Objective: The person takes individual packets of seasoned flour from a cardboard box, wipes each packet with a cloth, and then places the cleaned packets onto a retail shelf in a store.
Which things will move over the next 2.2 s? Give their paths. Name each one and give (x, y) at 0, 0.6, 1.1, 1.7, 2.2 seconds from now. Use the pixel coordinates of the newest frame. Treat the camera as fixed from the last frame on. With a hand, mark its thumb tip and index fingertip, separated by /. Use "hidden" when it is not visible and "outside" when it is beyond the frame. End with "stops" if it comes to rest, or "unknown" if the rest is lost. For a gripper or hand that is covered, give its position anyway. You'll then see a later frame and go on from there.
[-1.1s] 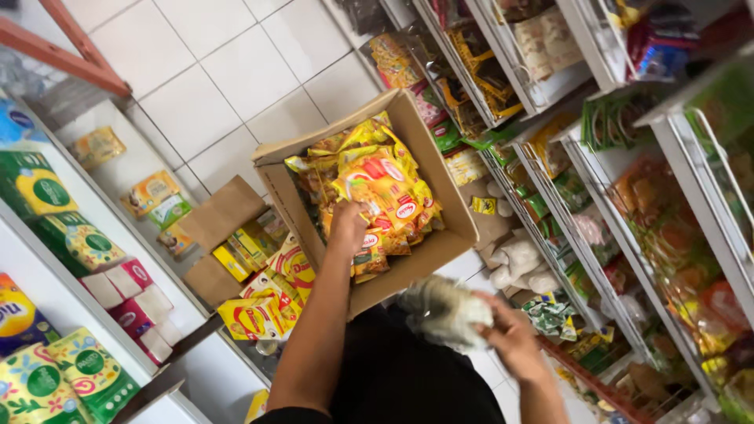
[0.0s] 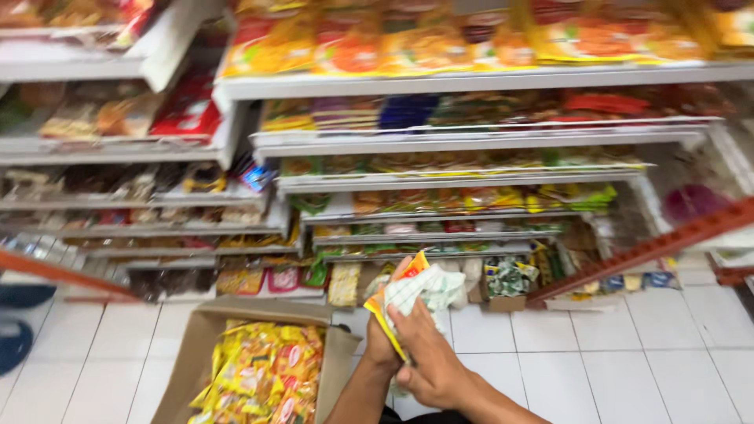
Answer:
yellow seasoned flour packet: (392, 302) (513, 298) (639, 333) (672, 360) (623, 309)
white-green checked cloth: (426, 297) (557, 342) (650, 314) (663, 325) (624, 347)
left hand: (381, 285)/(411, 262) (476, 281)/(517, 262) (659, 343)/(615, 271) (714, 384)/(653, 282) (677, 363)/(598, 257)
right hand: (398, 376)/(393, 309) (587, 392)/(540, 330) (685, 341)/(636, 267) (744, 384)/(648, 286) (680, 420)/(594, 327)

